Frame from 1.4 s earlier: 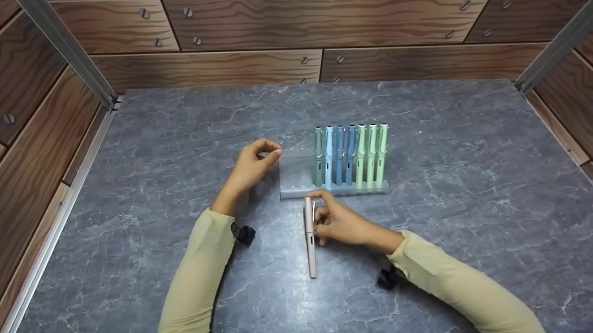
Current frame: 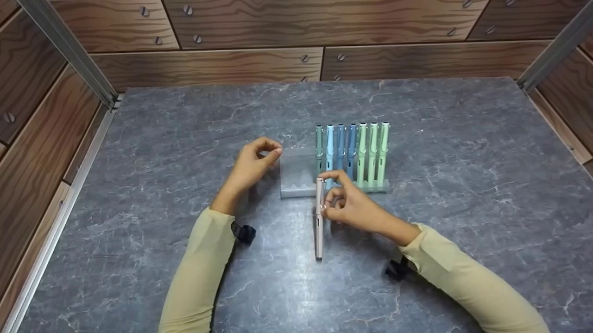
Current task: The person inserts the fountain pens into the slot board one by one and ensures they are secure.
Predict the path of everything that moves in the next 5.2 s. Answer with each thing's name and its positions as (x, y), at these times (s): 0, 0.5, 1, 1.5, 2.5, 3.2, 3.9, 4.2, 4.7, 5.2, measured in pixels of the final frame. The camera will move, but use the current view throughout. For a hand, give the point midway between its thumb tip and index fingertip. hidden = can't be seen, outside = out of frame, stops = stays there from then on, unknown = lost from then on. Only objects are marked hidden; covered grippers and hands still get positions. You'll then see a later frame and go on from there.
pale pink fountain pen: (320, 218) (322, 208) (322, 196) (323, 184) (317, 160) (312, 155) stops
right hand: (329, 199) (333, 192) (332, 181) (331, 169) (327, 147) (323, 143) (321, 143) (318, 147) stops

